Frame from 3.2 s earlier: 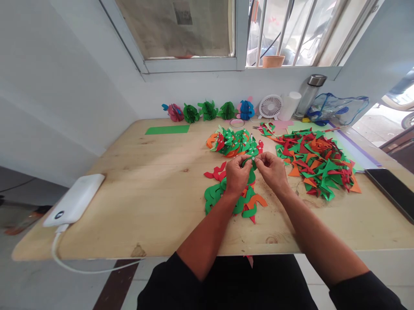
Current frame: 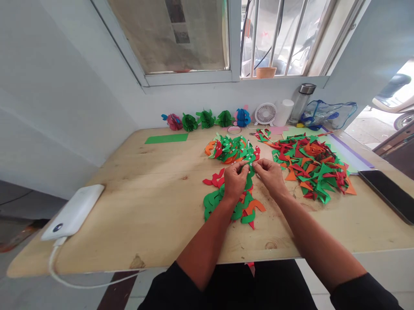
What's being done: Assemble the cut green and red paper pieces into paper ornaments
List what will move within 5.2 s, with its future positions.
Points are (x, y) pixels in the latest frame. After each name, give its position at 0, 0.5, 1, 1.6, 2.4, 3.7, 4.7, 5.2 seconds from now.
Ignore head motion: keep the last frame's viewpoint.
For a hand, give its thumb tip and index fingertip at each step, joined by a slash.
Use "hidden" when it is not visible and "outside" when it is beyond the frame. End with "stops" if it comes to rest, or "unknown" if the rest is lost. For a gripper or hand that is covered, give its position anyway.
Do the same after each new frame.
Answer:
green paper cutout: (248, 171) (249, 169) (247, 168) (243, 170) (242, 163) (246, 160) stops
left hand: (248, 167)/(250, 162) (252, 167)/(253, 165) (247, 161)/(252, 168) (242, 159)/(247, 162) (244, 159)/(243, 159) (250, 166)/(250, 168) (250, 167)/(248, 171) (251, 162)/(250, 164)
right hand: (253, 164)/(254, 171) (255, 163)/(256, 170) (261, 159)/(260, 165) (258, 161)/(258, 164) (251, 168)/(253, 160) (254, 167)/(251, 168) (256, 164)/(254, 162) (255, 164)/(254, 166)

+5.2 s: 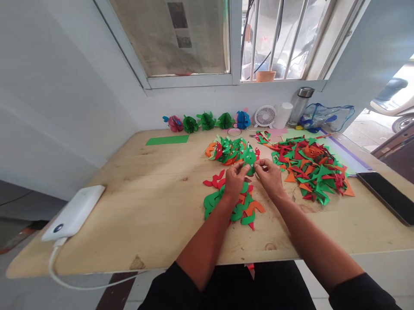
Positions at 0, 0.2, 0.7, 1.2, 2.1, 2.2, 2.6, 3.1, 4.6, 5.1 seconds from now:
left hand: (251, 164)/(250, 165) (243, 159)/(247, 162) (251, 167)/(248, 170) (259, 172)/(256, 178) (240, 157)/(239, 165) (236, 152)/(234, 160) (233, 158)/(230, 160) (241, 165)/(237, 162) (221, 174)/(218, 174) unknown
right hand: (255, 165)/(254, 167) (256, 164)/(255, 166) (257, 162)/(254, 167) (261, 159)/(260, 164) (273, 156)/(268, 157) (273, 156)/(268, 157) (266, 158)/(262, 159) (250, 169)/(246, 170) (253, 165)/(253, 169) (251, 169)/(250, 174)

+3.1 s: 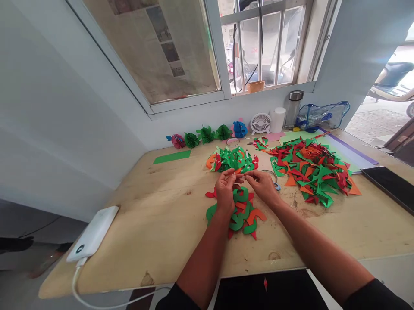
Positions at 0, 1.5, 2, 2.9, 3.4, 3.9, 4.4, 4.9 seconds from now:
red paper cutout: hidden (221, 190) (223, 188) (226, 182) (243, 181) (243, 181) (240, 184) (238, 183)
left hand: (236, 174)/(234, 171) (221, 185)/(219, 185) unknown
right hand: (246, 177)/(243, 178) (249, 172)/(250, 176) (247, 177)/(247, 182) (246, 175)/(245, 177) (246, 174)/(247, 168) (246, 174)/(247, 169) (245, 174)/(246, 169) (242, 176)/(242, 179)

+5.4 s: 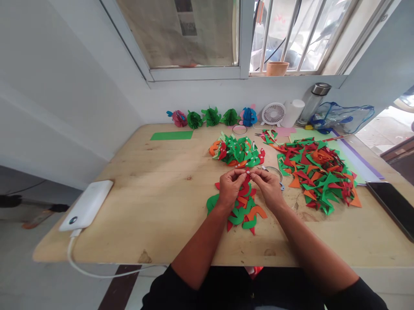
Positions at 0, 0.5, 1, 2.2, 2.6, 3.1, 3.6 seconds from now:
right hand: (251, 175)/(249, 175) (251, 175)/(250, 173) (252, 175)/(249, 174) (249, 177)/(246, 177) (254, 173)/(249, 173) (256, 171)/(256, 176) (275, 165)/(272, 166)

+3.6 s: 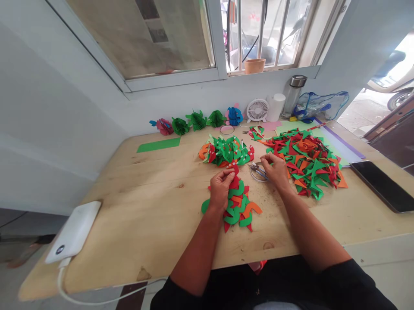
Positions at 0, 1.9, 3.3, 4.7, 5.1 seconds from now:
red paper cutout: (234, 176) hidden (255, 173) (246, 170) (250, 171)
right hand: (263, 159)/(261, 161) (256, 166)/(255, 167) (256, 165)/(255, 167) (249, 169)/(251, 167) (252, 167)/(256, 165)

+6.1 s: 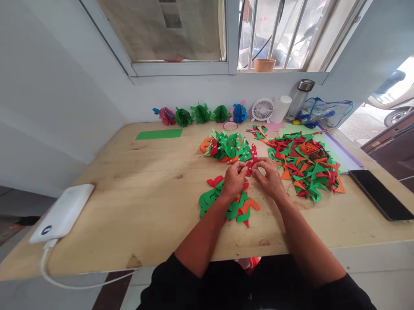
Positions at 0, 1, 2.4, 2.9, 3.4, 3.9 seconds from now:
right hand: (253, 169)/(252, 171) (254, 169)/(252, 170) (258, 166)/(257, 169) (262, 164)/(258, 164) (259, 162)/(254, 162) (258, 164)/(255, 163)

